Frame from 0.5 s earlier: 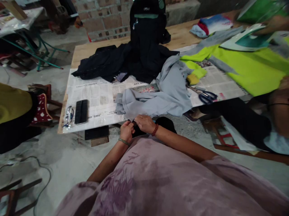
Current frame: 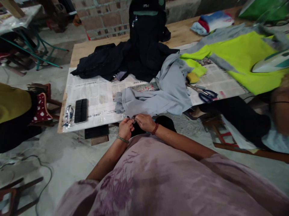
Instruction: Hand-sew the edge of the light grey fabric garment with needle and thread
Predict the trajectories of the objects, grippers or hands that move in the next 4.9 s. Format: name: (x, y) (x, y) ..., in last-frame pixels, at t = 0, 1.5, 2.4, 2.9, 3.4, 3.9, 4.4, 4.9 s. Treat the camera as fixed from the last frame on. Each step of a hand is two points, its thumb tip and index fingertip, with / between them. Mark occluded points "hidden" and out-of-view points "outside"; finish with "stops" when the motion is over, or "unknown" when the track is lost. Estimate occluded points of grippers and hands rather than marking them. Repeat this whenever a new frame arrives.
light grey garment: (165, 95) (165, 95) (163, 93) (165, 94) (165, 94) (166, 94) (167, 94) (170, 88)
left hand: (135, 119)/(131, 120) (133, 112)/(130, 111) stops
right hand: (136, 119)/(136, 122) (134, 114)/(133, 113) (133, 113)/(130, 113) (132, 113)/(130, 112) (132, 111)/(130, 112) (130, 107)/(129, 107) (136, 91)/(136, 90) (153, 88)/(148, 88)

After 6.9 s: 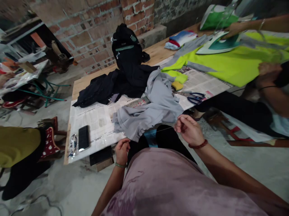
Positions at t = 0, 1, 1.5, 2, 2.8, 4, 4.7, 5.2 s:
dark blue-handled scissors: (191, 96) (191, 96) (189, 99) (176, 113) (148, 140) (192, 107) (185, 105) (185, 105)
needle with thread: (165, 129) hidden hidden hidden hidden hidden (142, 134) (139, 151)
left hand: (129, 142)/(130, 140) (133, 140)/(135, 138) (132, 143)/(132, 142) (133, 144)/(134, 144) (134, 146)/(135, 146) (141, 148)/(142, 148) (135, 140)/(135, 140) (128, 134)/(128, 133)
right hand: (180, 118)/(179, 119) (172, 126)/(169, 124) (192, 102)/(191, 96) unknown

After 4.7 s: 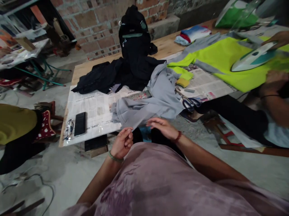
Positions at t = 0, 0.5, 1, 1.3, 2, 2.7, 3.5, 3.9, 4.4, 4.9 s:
needle with thread: (139, 125) (134, 141) (137, 142) (137, 142) (151, 149) (151, 151) (151, 150) (150, 149) (147, 138) (178, 132)
left hand: (132, 130)/(132, 130) (125, 123)/(124, 123) (122, 126)/(122, 126) (121, 130)/(121, 130) (130, 144)/(132, 141) (147, 155)/(151, 153) (148, 151)/(152, 150) (145, 147)/(147, 149) (131, 139)/(130, 141) (116, 144)/(115, 146)
right hand: (152, 122)/(148, 121) (142, 143)/(140, 144) (149, 145)/(149, 144) (152, 140)/(152, 142) (157, 147)/(156, 149) (155, 151)/(155, 153) (155, 148)/(154, 151) (156, 147)/(155, 150) (165, 137)/(165, 140) (181, 130)/(181, 132)

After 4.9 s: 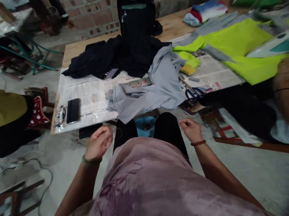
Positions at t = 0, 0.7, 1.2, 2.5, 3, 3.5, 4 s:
light grey garment: (157, 92) (157, 92) (157, 92) (149, 88) (151, 90) (153, 89) (149, 83)
left hand: (110, 133)/(108, 135) (109, 152)/(112, 147) (116, 123)/(117, 118) (115, 101)/(116, 93) (124, 100)/(125, 96) (125, 100)/(125, 97) (132, 98)/(133, 96)
right hand: (180, 121)/(179, 123) (155, 124)/(156, 126) (169, 115)/(169, 117) (166, 83)/(165, 85) (197, 63)/(195, 65) (191, 68)/(193, 66) (141, 96)/(140, 95)

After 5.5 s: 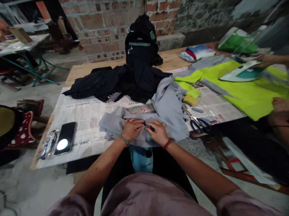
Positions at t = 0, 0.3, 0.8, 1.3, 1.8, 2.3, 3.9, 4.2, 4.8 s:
light grey garment: (156, 118) (157, 118) (156, 122) (155, 121) (156, 120) (157, 120) (152, 105) (149, 117) (153, 118)
left hand: (143, 127)/(145, 127) (142, 127)/(143, 127) (115, 127)/(116, 128) (121, 107)/(122, 105) (125, 110)/(126, 107) (126, 109)/(127, 107) (94, 78)/(94, 76) (101, 112)/(102, 111) (105, 140)/(109, 139)
right hand: (146, 128)/(146, 126) (147, 127)/(146, 128) (157, 135)/(154, 136) (156, 135)/(154, 136) (156, 134)/(155, 135) (156, 134)/(155, 134) (162, 76)/(161, 76) (160, 106)/(157, 106) (156, 135)/(153, 135)

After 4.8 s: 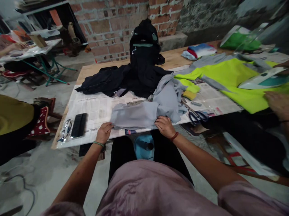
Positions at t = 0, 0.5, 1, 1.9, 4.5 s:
small grey thread spool: (196, 104) (196, 104) (196, 104) (197, 104) (143, 138)
left hand: (112, 127)/(115, 127) (111, 128)/(114, 126) (109, 125)/(110, 123) (109, 124)/(109, 123) (141, 136)/(142, 130)
right hand: (157, 124)/(154, 125) (166, 126)/(163, 125) (206, 102)/(203, 102) (198, 104)/(197, 102) unknown

